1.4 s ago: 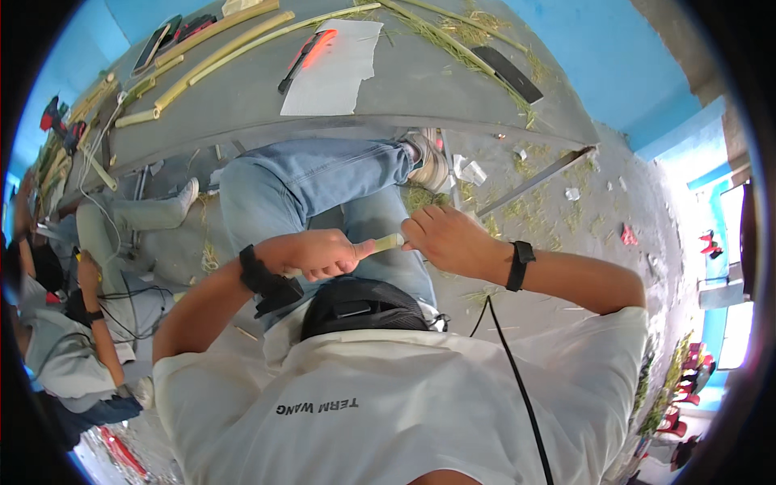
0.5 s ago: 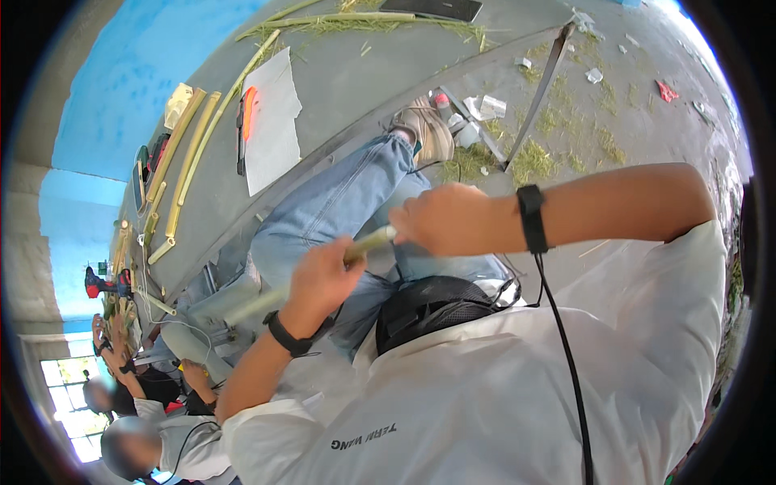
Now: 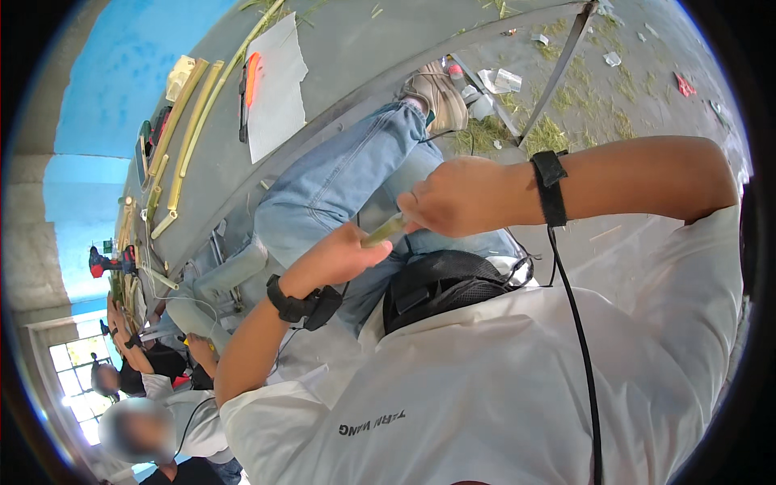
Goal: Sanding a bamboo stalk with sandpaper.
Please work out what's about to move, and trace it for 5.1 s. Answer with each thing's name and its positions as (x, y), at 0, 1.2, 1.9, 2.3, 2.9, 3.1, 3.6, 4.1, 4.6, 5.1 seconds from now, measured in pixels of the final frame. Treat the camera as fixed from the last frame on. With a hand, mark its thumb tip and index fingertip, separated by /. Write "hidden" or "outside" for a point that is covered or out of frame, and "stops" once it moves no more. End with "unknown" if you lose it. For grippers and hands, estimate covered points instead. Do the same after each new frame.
pale green bamboo stalk: (381, 232) (351, 253) (362, 255) (333, 254) (345, 246) (346, 243) (363, 251) (364, 250) (377, 255) (380, 265)
grey sandpaper sheet with printed back: hidden (450, 179) (426, 214) (413, 239) (421, 190) (417, 200) (383, 151) (346, 177) (355, 160) (363, 179)
left hand: (390, 248)/(360, 267) (364, 257)/(353, 266) (371, 255)/(366, 256) (344, 250)/(339, 250) (351, 257)/(349, 268) (354, 255)/(351, 267) (368, 259)/(367, 267) (365, 261)/(375, 272) (373, 269)/(380, 289) (379, 279)/(383, 293)
right hand: (420, 231)/(424, 211) (472, 171)/(454, 145) (445, 156)/(408, 130) (420, 207)/(402, 171) (439, 174)/(431, 140) (467, 153)/(424, 143) (447, 164)/(413, 140) (430, 180)/(384, 161) (415, 227)/(415, 199) (413, 228)/(413, 215)

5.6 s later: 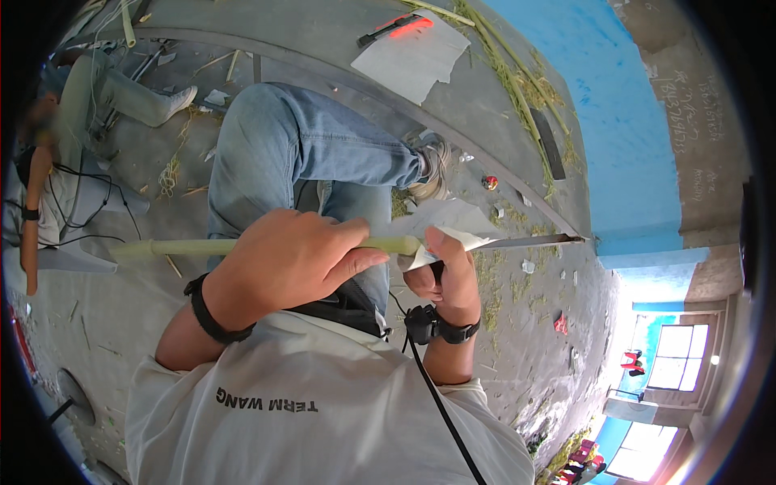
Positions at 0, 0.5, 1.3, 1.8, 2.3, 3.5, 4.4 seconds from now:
pale green bamboo stalk: (291, 247) (294, 235) (317, 251) (343, 231) (354, 233) (374, 264) (369, 257)
grey sandpaper sheet with printed back: (446, 228) (436, 238) (483, 263) (498, 252) (495, 243) (506, 258) (504, 260)
left hand: (374, 260)/(337, 249) (355, 271)/(297, 250) (375, 295)/(319, 266) (398, 280)/(367, 240) (404, 274)/(355, 245) (403, 289)/(351, 266) (400, 285)/(341, 263)
right hand: (428, 230)/(419, 259) (424, 255)/(417, 259) (460, 288)/(456, 273) (474, 299)/(472, 287) (476, 289)/(468, 280) (490, 293)/(484, 276) (482, 297)/(475, 280)

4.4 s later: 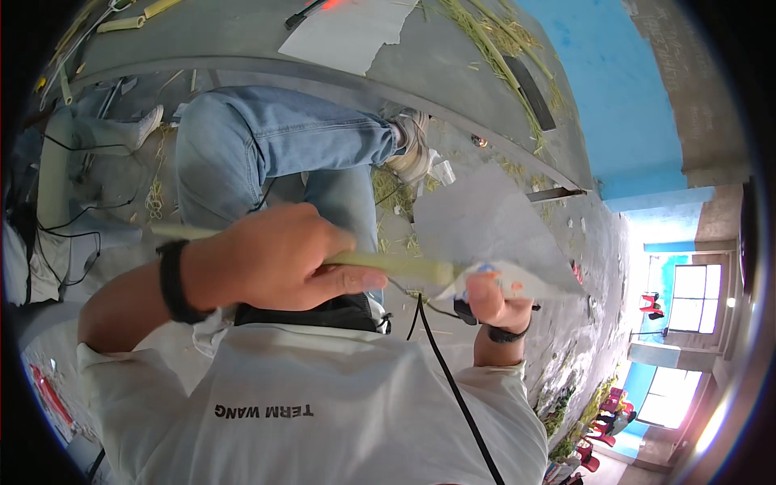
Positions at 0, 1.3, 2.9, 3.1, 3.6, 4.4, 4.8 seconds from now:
pale green bamboo stalk: (333, 258) (299, 243) (290, 235) (299, 246) (293, 226) (280, 232) (333, 317)
grey sandpaper sheet with printed back: (491, 236) (449, 214) (461, 203) (453, 200) (478, 185) (458, 182) (392, 265)
left hand: (371, 284)/(306, 268) (347, 264)/(287, 250) (361, 270)/(299, 246) (358, 284)/(294, 266) (370, 279)/(300, 247) (334, 251)/(284, 232) (306, 333)/(285, 321)
right hand: (470, 283)/(460, 264) (457, 217)/(441, 249) (444, 236)/(445, 235) (446, 246)/(450, 241) (435, 253)/(460, 234) (435, 254)/(445, 242) (405, 327)/(415, 300)

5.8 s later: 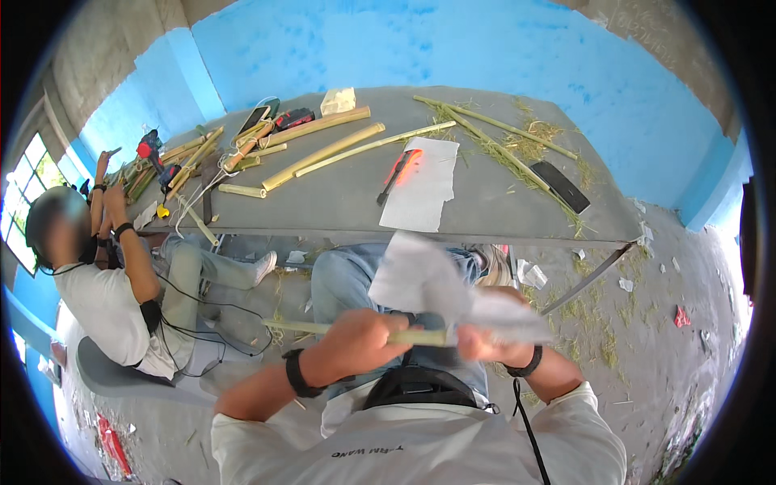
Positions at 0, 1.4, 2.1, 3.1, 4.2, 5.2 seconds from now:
pale green bamboo stalk: (358, 332) (351, 338) (348, 339) (379, 329) (380, 338) (389, 330)
grey sandpaper sheet with printed back: (443, 293) (454, 273) (458, 289) (505, 278) (493, 272) (503, 272)
left hand: (413, 346)/(400, 342) (399, 336)/(394, 328) (407, 333)/(394, 332) (406, 322)/(379, 330) (449, 342)/(417, 338) (430, 340)/(417, 325)
right hand: (448, 335)/(457, 325) (438, 326)/(437, 298) (437, 329)/(434, 315) (492, 308)/(485, 302) (490, 298)/(487, 302) (506, 329)/(502, 315)

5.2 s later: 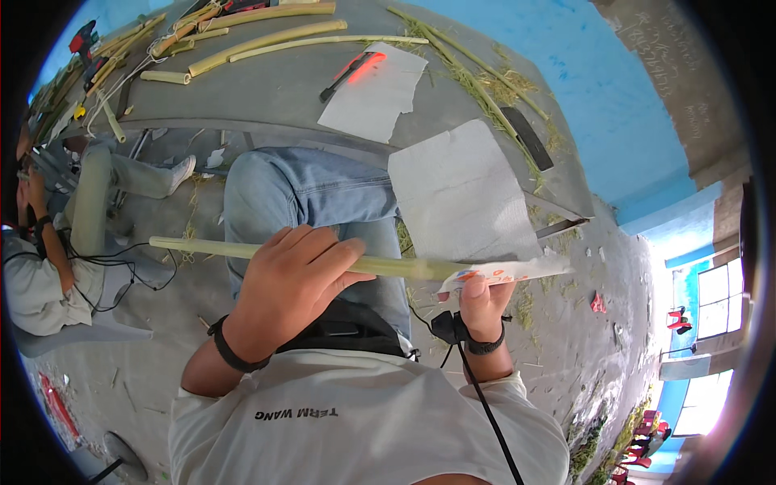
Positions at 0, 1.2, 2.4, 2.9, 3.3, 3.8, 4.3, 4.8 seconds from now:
pale green bamboo stalk: (315, 258) (292, 293) (312, 270) (303, 253) (323, 280) (317, 296) (324, 260) (314, 246)
grey sandpaper sheet with printed back: (467, 209) (447, 236) (446, 212) (460, 194) (435, 222) (486, 202) (491, 211) (473, 115)
left hand: (366, 277)/(352, 256) (378, 314)/(336, 302) (378, 278)/(329, 281) (380, 270)/(334, 258) (356, 295)/(322, 297) (289, 301)/(296, 300) (326, 271)/(315, 280) (322, 254)/(313, 237)
right hand: (462, 277)/(454, 258) (435, 290)/(428, 280) (447, 259)/(445, 236) (457, 232)/(459, 215) (444, 279)/(447, 239) (467, 279)/(456, 252) (455, 276)/(458, 263) (441, 194)/(382, 213)

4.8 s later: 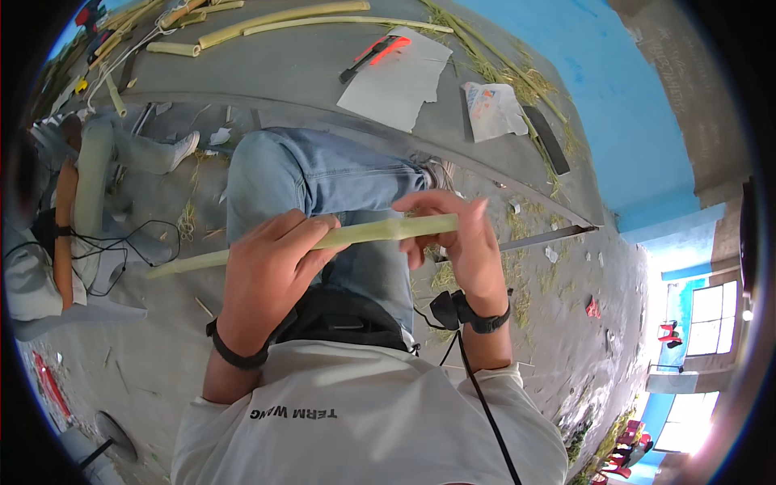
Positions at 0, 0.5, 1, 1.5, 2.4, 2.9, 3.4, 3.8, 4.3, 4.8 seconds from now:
pale green bamboo stalk: (327, 239) (328, 242) (364, 221) (377, 140) (405, 120) (412, 143) (362, 205) (374, 206) (402, 251) (373, 255)
grey sandpaper sheet with printed back: (495, 112) (495, 112) (495, 112) (495, 112) (535, 70) (582, 136) (512, 122) (530, 127) (608, 203) (549, 206)
left hand: (335, 247)/(326, 228) (340, 254)/(333, 237) (290, 237)/(276, 221) (240, 220)/(244, 226) (266, 220)/(274, 229) (289, 222)/(291, 232) (329, 237)/(317, 231) (336, 243)/(325, 228) (364, 276)/(344, 270) (364, 277)/(344, 274)
right hand: (469, 194)/(402, 207) (419, 256)/(418, 229) (545, 217)/(527, 215) (520, 149)/(510, 158) (573, 103)/(565, 88) (624, 141)/(617, 118) (544, 106)/(562, 129) (563, 134)/(535, 124) (652, 186)/(623, 171) (608, 188)/(573, 176)

